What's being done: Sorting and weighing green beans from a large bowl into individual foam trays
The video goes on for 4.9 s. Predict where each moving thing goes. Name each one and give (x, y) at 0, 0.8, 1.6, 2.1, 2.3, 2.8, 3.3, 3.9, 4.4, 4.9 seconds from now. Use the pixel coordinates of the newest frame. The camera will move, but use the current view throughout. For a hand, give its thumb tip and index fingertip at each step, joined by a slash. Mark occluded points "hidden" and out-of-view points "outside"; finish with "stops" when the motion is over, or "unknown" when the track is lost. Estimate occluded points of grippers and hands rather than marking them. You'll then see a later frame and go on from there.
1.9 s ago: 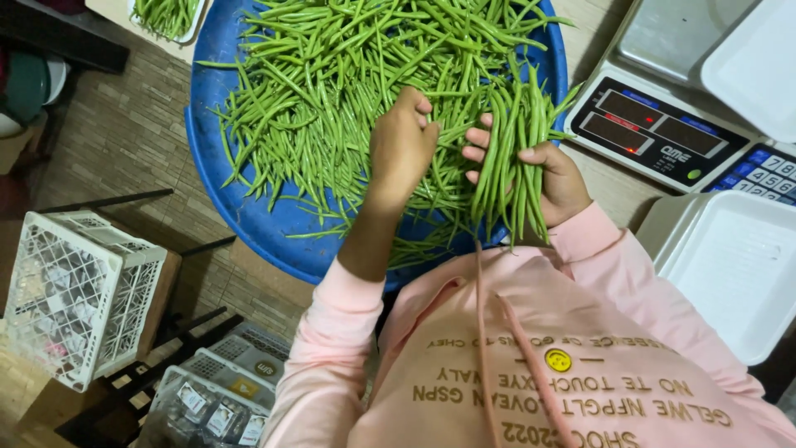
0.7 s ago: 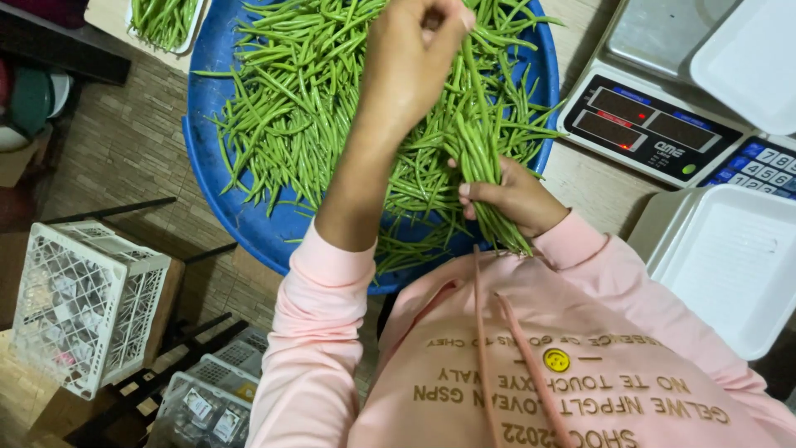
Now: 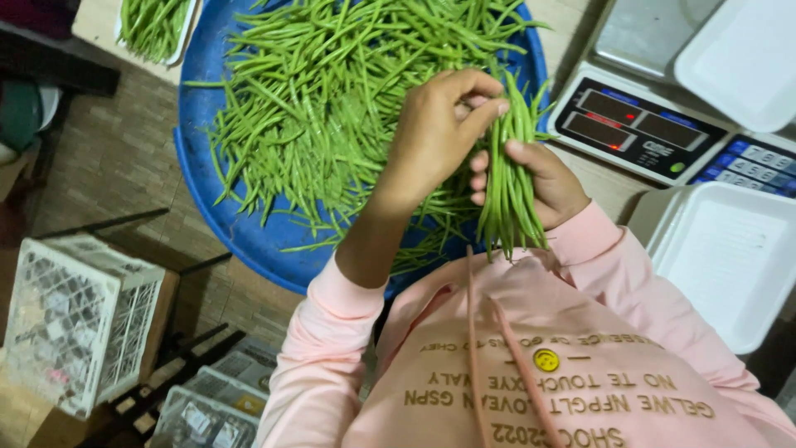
white foam tray: (743, 62) (743, 62) (743, 62) (770, 43) (762, 51) (731, 23) stops
bunch of green beans: (512, 168) (757, 75) (730, 27) stops
bunch of green beans: hidden hidden hidden hidden hidden hidden hidden (498, 14) (484, 46) (487, 102)
left hand: (500, 101)/(497, 96) (437, 146)/(434, 120) (578, 50)/(589, 34) (712, 85)/(714, 67) (694, 76)/(700, 55) (551, 51)/(582, 16) outside (491, 44)/(490, 18) (520, 64)/(512, 63) (519, 93)/(522, 90)
right hand: (509, 144)/(476, 151) outside outside (780, 61)/(768, 68) outside (788, 17)/outside (705, 41)/(720, 11) (723, 56)/(727, 31) (584, 52)/(569, 40) (525, 100)/(528, 107)

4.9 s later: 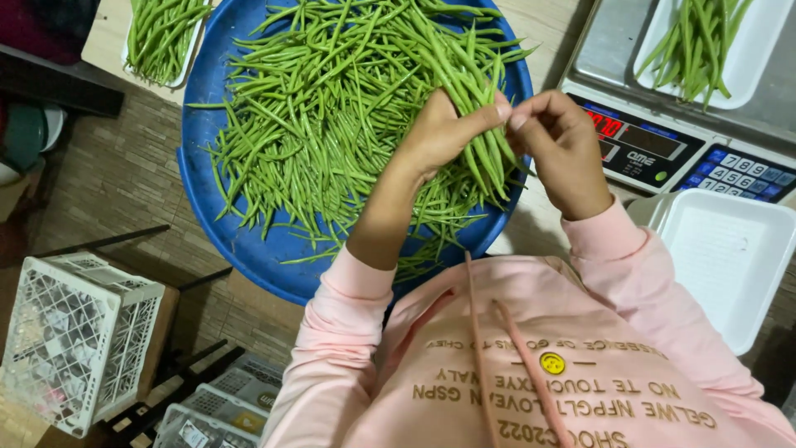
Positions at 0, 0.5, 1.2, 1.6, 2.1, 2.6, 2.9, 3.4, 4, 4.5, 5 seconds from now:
bunch of green beans: (478, 118) (514, 139) (532, 134) (541, 134) (553, 137) (534, 130) (546, 127) (542, 130) stops
left hand: (507, 110)/(510, 107) (495, 123)/(467, 137) (474, 145)/(453, 128) (441, 112)/(443, 93) (438, 78)/(401, 36) (456, 143)/(490, 126) (448, 134)/(437, 119) (456, 116)/(454, 107) (468, 122)/(471, 115) (430, 151)/(431, 155) (424, 142)/(423, 140)
right hand: (513, 116)/(516, 122) (501, 134)/(479, 120) (515, 120)/(512, 110) (526, 120)/(525, 111) (552, 105)/(547, 116) (521, 115)/(512, 121) (531, 110)/(519, 111) (514, 122)/(517, 128) (523, 111)/(523, 116) (535, 107)/(539, 125) (534, 109)/(526, 120)

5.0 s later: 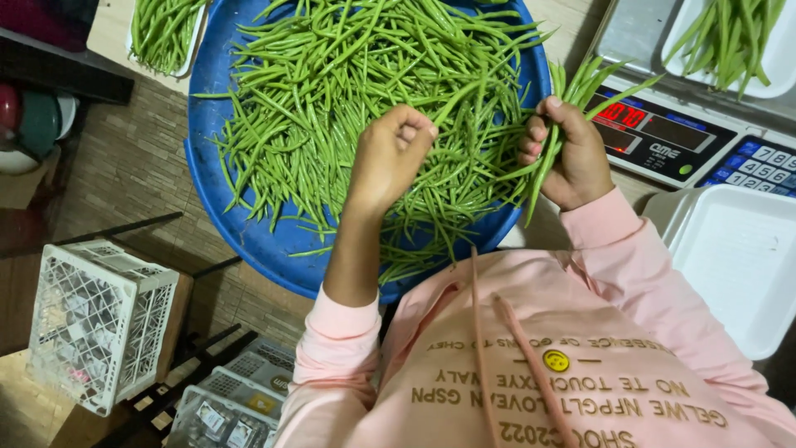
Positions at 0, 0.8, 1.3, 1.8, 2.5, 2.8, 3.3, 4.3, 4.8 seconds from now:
bunch of green beans: (558, 127) (554, 131) (532, 145) (535, 147) (534, 144) (538, 145) (538, 146) (558, 133) (537, 137)
handful of green beans: hidden hidden hidden (418, 23) (434, 20) (440, 110) hidden hidden hidden
left hand: (431, 135)/(430, 133) (451, 173)/(440, 162) (471, 138)/(468, 125) (410, 46)/(442, 9) (427, 56)/(419, 38) (469, 113)/(411, 89) (417, 40)/(422, 36) (436, 52)/(447, 60) (517, 120)/(533, 112)
right hand: (548, 99)/(540, 111) (561, 100)/(534, 96) (512, 126)/(507, 127) (519, 125)/(514, 130) (518, 124)/(513, 128) (525, 122)/(519, 125) (520, 123)/(527, 140) (553, 107)/(549, 106) (546, 102)/(513, 111)

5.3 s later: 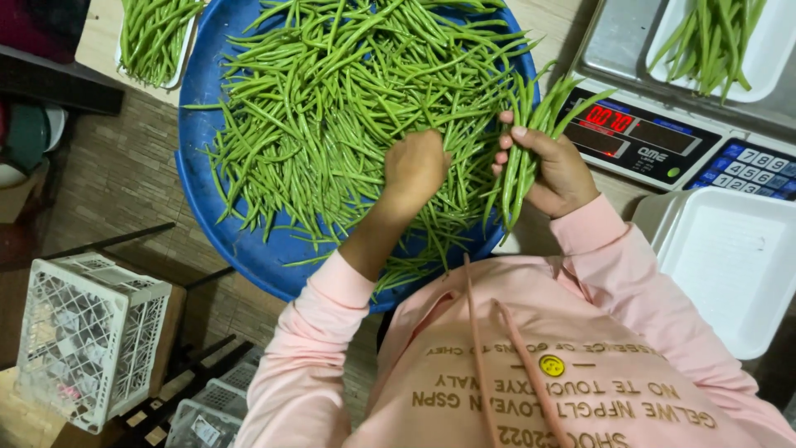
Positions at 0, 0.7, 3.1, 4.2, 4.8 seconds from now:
bunch of green beans: (525, 149) (519, 155) (739, 37) (723, 29) (723, 29)
left hand: (448, 157)/(433, 157) (436, 135)/(436, 133) (435, 151)/(469, 149) (447, 163)/(472, 159) (418, 168)/(441, 162)
right hand: (512, 134)/(501, 119) (522, 122)/(501, 118) outside (776, 43)/(758, 53) (738, 101)/(745, 116)

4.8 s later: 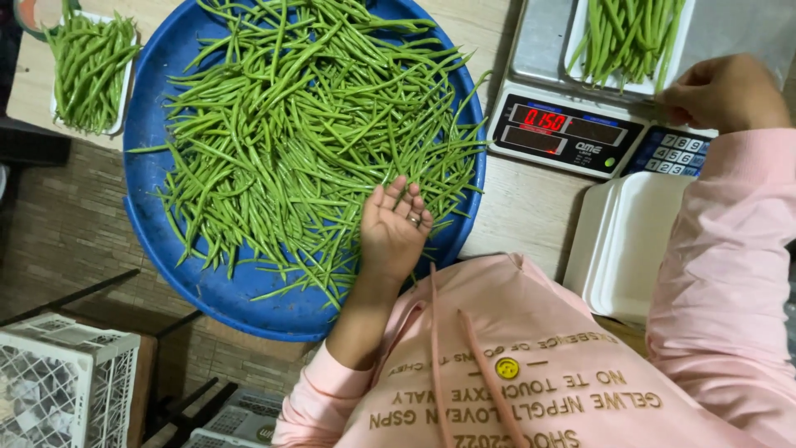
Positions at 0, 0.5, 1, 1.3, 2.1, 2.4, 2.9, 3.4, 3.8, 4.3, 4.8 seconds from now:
small bunch of green beans: hidden hidden hidden (426, 136) (462, 139) (479, 141) (484, 139) (484, 138) (485, 140) (484, 138) (477, 123)
left hand: (379, 189)/(401, 180) (368, 189)/(378, 180) (407, 162)/(390, 154) (424, 149)/(418, 155) (405, 181)/(408, 176) (399, 205)/(399, 197) (410, 188)/(381, 177) (431, 194)/(418, 182) (365, 167)/(346, 186) (361, 151)/(334, 137) (391, 150)/(377, 143)
right hand: (661, 95)/(669, 107) (684, 43)/(697, 49) (601, 58)/(603, 61) (460, 158)/(453, 130) (461, 119)/(442, 111) (466, 124)/(454, 120) (469, 127)/(458, 123) (467, 130)/(458, 126) (466, 133)/(457, 129) (464, 134)/(456, 129) (447, 136)/(439, 128)

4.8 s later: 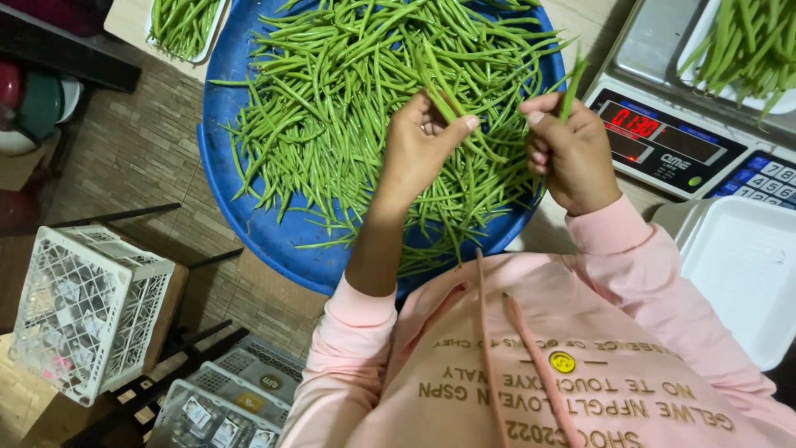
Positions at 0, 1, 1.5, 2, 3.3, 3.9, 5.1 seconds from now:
small bunch of green beans: (566, 109) (616, 82) (531, 148) (572, 120) (546, 165) (538, 167) (537, 163)
handful of green beans: hidden hidden hidden hidden (351, 124) (332, 137) (326, 96)
left hand: (472, 120)/(458, 111) (481, 134)/(485, 140) (500, 134)/(500, 115) (485, 134)/(489, 105) (381, 147)/(326, 131) (356, 153)/(296, 140) (358, 134)/(282, 81)
right hand: (530, 117)/(523, 108) (630, 57)/(628, 68) (520, 119)/(505, 137) (563, 97)/(559, 105) (533, 138)/(513, 133) (525, 134)/(512, 133) (525, 134)/(513, 134)

